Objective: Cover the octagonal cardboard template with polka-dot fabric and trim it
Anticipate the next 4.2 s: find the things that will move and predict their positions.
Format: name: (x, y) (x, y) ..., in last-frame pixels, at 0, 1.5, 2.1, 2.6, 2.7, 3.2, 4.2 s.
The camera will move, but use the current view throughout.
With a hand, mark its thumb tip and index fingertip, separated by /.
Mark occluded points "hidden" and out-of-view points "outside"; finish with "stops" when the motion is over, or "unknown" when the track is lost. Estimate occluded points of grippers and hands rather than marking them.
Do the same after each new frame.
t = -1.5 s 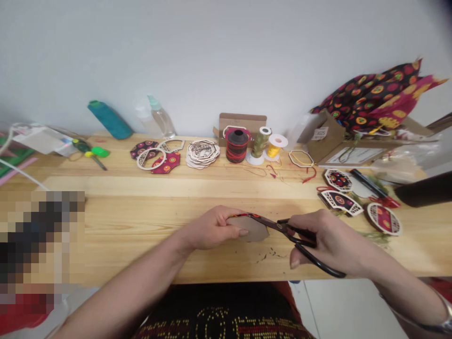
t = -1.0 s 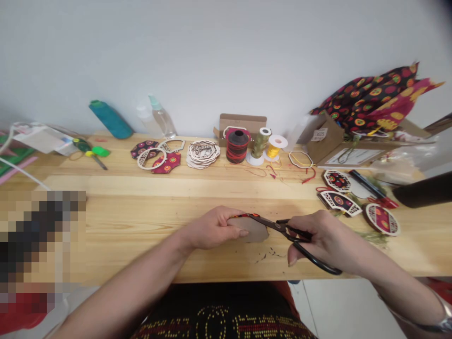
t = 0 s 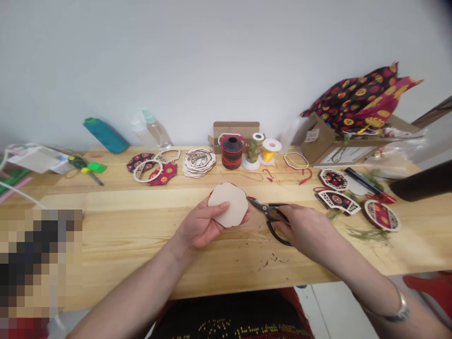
octagonal cardboard template with polka-dot fabric: (228, 205) (244, 232) (246, 210) (238, 214) (238, 213) (238, 213) (234, 208)
black-handled scissors: (273, 217) (271, 227) (271, 227) (271, 227) (271, 227) (271, 227) (274, 218)
left hand: (231, 203)/(232, 190) (250, 236)/(257, 230) (244, 219)/(248, 206) (244, 219)/(242, 200) (243, 218)/(241, 199) (243, 218)/(244, 200) (239, 212)/(239, 196)
right hand: (277, 220)/(281, 221) (250, 220)/(248, 228) (260, 199)/(262, 202) (251, 204)/(254, 207) (251, 204)/(253, 206) (251, 203)/(252, 206) (283, 216)/(277, 209)

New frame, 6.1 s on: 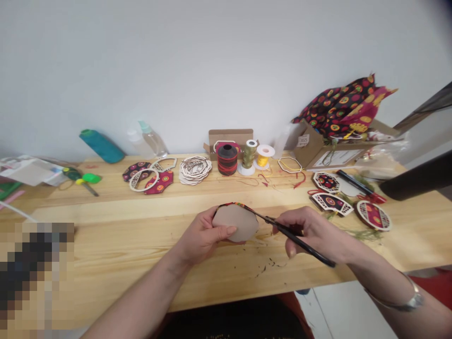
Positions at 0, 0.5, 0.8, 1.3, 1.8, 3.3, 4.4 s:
octagonal cardboard template with polka-dot fabric: (235, 222) (236, 224) (236, 224) (237, 225) (238, 225) (242, 231) (245, 236)
black-handled scissors: (290, 234) (291, 234) (291, 233) (290, 234) (288, 235) (293, 238) (299, 240)
left hand: (238, 228)/(239, 213) (239, 231)/(241, 214) (239, 230)/(241, 213) (239, 231)/(242, 213) (240, 232)/(244, 214) (244, 238)/(249, 221) (246, 244)/(254, 225)
right hand: (279, 240)/(275, 244) (285, 244)/(287, 253) (283, 245)/(289, 251) (283, 254)/(297, 247) (286, 249)/(293, 245) (297, 248)/(294, 260) (299, 250)/(304, 261)

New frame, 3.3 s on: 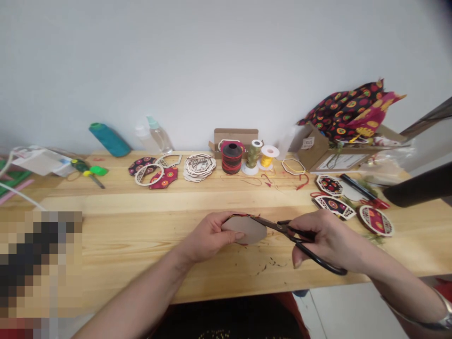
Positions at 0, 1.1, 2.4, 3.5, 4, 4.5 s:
octagonal cardboard template with polka-dot fabric: (245, 229) (248, 233) (249, 238) stops
black-handled scissors: (295, 237) (301, 240) (304, 241) (300, 241) stops
left hand: (247, 235)/(252, 219) (249, 241)/(257, 224) (248, 247)/(261, 228) (250, 248)/(260, 230) (250, 250)/(261, 232) (250, 250)/(263, 233)
right hand: (299, 248)/(295, 259) (301, 250)/(306, 260) (298, 255)/(316, 256) (293, 266)/(314, 254) (291, 258)/(309, 259) (288, 264)/(312, 254)

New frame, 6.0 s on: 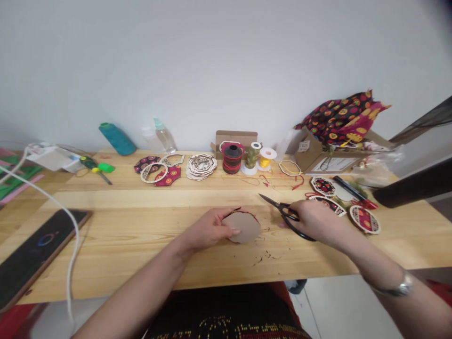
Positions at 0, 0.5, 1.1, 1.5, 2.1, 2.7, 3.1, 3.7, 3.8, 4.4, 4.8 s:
octagonal cardboard template with polka-dot fabric: (242, 226) (241, 222) (239, 219) (240, 219) (239, 217) (238, 216) (237, 216) (241, 219) stops
black-handled scissors: (287, 214) (277, 214) (277, 212) (277, 212) (274, 215) (299, 218) (298, 237) (279, 230) stops
left hand: (244, 233)/(251, 221) (242, 227)/(247, 214) (241, 225)/(245, 212) (242, 224)/(247, 214) (241, 223)/(244, 214) (239, 221)/(243, 210) (240, 220)/(243, 210) (243, 226)/(248, 214) stops
right hand: (284, 219)/(295, 221) (275, 204)/(268, 204) (258, 206)/(256, 212) (260, 206)/(258, 211) (280, 215)/(275, 214) (289, 224)/(293, 218) (291, 248)/(301, 244) (277, 238)/(279, 240) (277, 238)/(280, 240) (276, 237)/(283, 242) (273, 235)/(280, 245)

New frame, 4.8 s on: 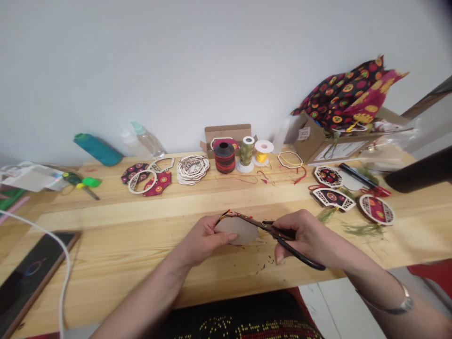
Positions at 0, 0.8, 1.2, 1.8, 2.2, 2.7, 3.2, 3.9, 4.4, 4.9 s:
octagonal cardboard template with polka-dot fabric: (237, 230) (238, 233) (237, 231) (236, 230) (235, 232) (238, 235) (241, 238) (237, 228) stops
black-handled scissors: (280, 236) (291, 240) (283, 215) stops
left hand: (238, 237)/(244, 223) (240, 240)/(247, 227) (240, 239)/(246, 227) (238, 237)/(246, 215) (239, 239)/(247, 211) (238, 242)/(250, 208) (239, 244)/(241, 201) (217, 202)/(239, 204) (237, 228)/(242, 210) (224, 205)/(239, 213)
right hand: (274, 244)/(283, 255) (288, 248)/(289, 260) (278, 222)/(289, 222) (284, 212)/(288, 215) (237, 231)/(235, 208) (234, 231)/(230, 230) (241, 228)/(243, 238) (245, 217)/(241, 214) stops

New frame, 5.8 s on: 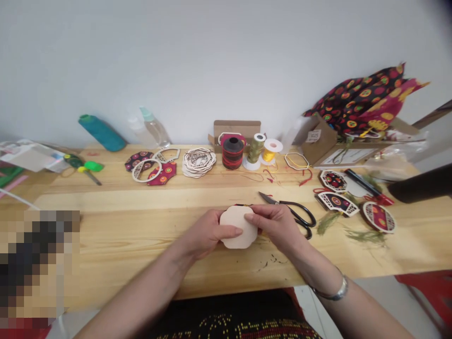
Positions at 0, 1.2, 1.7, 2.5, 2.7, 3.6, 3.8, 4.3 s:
octagonal cardboard template with polka-dot fabric: (238, 227) (238, 223) (237, 220) (237, 221) (237, 220) (238, 219) (237, 219) (234, 216)
black-handled scissors: (289, 212) (289, 212) (289, 212) (285, 211) (289, 209) (305, 234) stops
left hand: (247, 232)/(251, 218) (246, 225)/(248, 213) (245, 222)/(245, 209) (245, 225)/(248, 211) (245, 224)/(248, 210) (244, 222)/(246, 211) (244, 222)/(245, 210) (240, 216)/(243, 203)

